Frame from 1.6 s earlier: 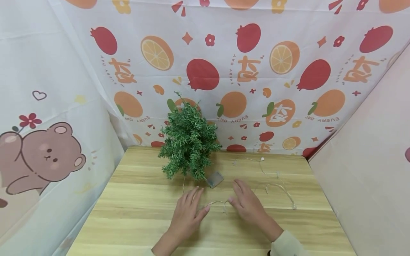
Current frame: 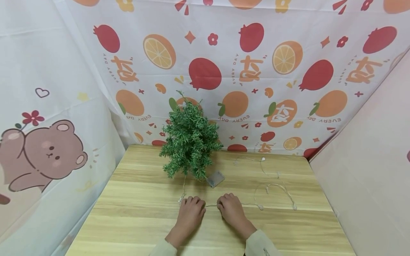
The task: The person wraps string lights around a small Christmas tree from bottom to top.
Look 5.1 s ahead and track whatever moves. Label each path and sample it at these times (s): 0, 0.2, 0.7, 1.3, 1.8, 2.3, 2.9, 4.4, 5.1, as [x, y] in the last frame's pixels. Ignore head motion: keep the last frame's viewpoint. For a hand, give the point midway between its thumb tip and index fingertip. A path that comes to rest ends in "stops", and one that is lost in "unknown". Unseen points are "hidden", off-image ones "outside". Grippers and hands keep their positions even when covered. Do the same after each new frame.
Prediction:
string lights with battery box: [212, 206] [211, 206] [210, 206] [212, 206] [214, 205] [214, 202] [212, 194] [223, 177] [228, 167]
left hand: [194, 208] [192, 210] [182, 210] [176, 211] [170, 207] [163, 199] [150, 184] [154, 159] [165, 164]
right hand: [207, 206] [205, 206] [208, 208] [215, 205] [221, 204] [225, 204] [229, 201] [245, 183] [258, 165]

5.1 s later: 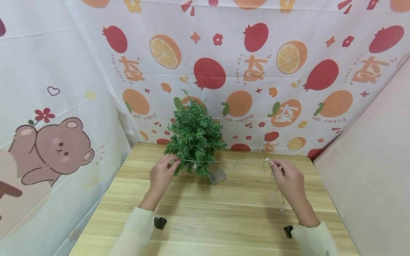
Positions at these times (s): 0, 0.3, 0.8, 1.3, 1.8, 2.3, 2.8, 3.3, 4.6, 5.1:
string lights with battery box: [231, 161] [233, 154] [236, 153] [240, 155] [254, 150] [255, 149] [252, 152] [252, 154] [256, 159] [266, 160]
left hand: [169, 162] [171, 163] [176, 165] [207, 161] [239, 150] [245, 149] [240, 149] [237, 146] [231, 148] [252, 156]
right hand: [261, 164] [264, 154] [262, 146] [254, 147] [248, 150] [246, 150] [244, 154] [249, 161] [275, 170] [271, 164]

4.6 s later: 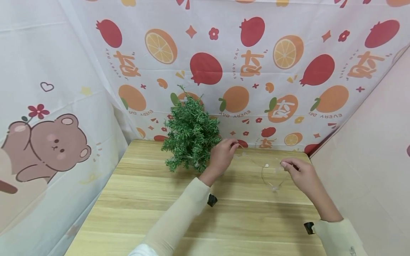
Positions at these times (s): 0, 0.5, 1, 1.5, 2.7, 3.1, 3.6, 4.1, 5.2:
string lights with battery box: [253, 154] [262, 156] [266, 164] [266, 163] [253, 141] [248, 130] [246, 122] [243, 115] [236, 106]
left hand: [228, 144] [248, 152] [261, 158] [259, 158] [244, 133] [241, 119] [236, 108] [229, 96] [217, 78]
right hand: [271, 165] [268, 159] [261, 157] [259, 156] [257, 166] [256, 168] [253, 173] [249, 177] [245, 176]

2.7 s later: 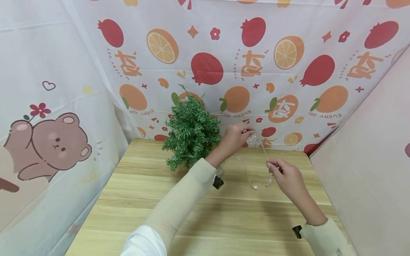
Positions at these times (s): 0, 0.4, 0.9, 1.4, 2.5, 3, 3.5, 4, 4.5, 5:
string lights with battery box: [254, 141] [249, 129] [247, 121] [244, 115] [237, 106] [234, 105] [225, 108] [214, 109] [201, 113] [182, 108]
left hand: [245, 132] [242, 119] [237, 108] [230, 95] [218, 78] [216, 67] [205, 64] [193, 65] [182, 70] [175, 72]
right hand: [257, 165] [257, 168] [254, 172] [250, 176] [246, 175] [239, 183] [230, 187] [218, 183] [200, 169] [164, 149]

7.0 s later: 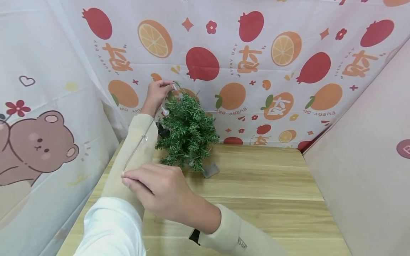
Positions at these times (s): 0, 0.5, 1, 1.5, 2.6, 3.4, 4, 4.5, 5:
string lights with battery box: [160, 110] [159, 124] [163, 134] [166, 142] [174, 153] [182, 155] [186, 154] [188, 150] [192, 143]
left hand: [163, 83] [158, 97] [156, 104] [154, 112] [160, 151] [187, 174] [199, 171] [216, 156] [227, 138]
right hand: [112, 181] [125, 188] [139, 188] [147, 184] [176, 186] [206, 185] [233, 176] [251, 168] [255, 163]

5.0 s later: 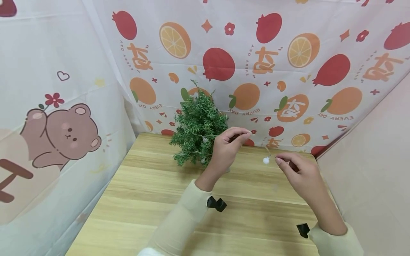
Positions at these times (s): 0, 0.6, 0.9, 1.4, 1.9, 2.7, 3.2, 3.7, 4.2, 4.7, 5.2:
string lights with battery box: [206, 139] [206, 140] [208, 139] [210, 140] [213, 142] [213, 143] [222, 140] [221, 135] [223, 128] [212, 131] [207, 130]
left hand: [240, 136] [240, 135] [240, 133] [241, 137] [258, 146] [260, 131] [246, 103] [231, 88] [223, 79] [207, 71] [197, 69]
right hand: [267, 162] [275, 168] [282, 173] [291, 171] [283, 151] [262, 145] [247, 140] [234, 122] [223, 109] [209, 95] [189, 88]

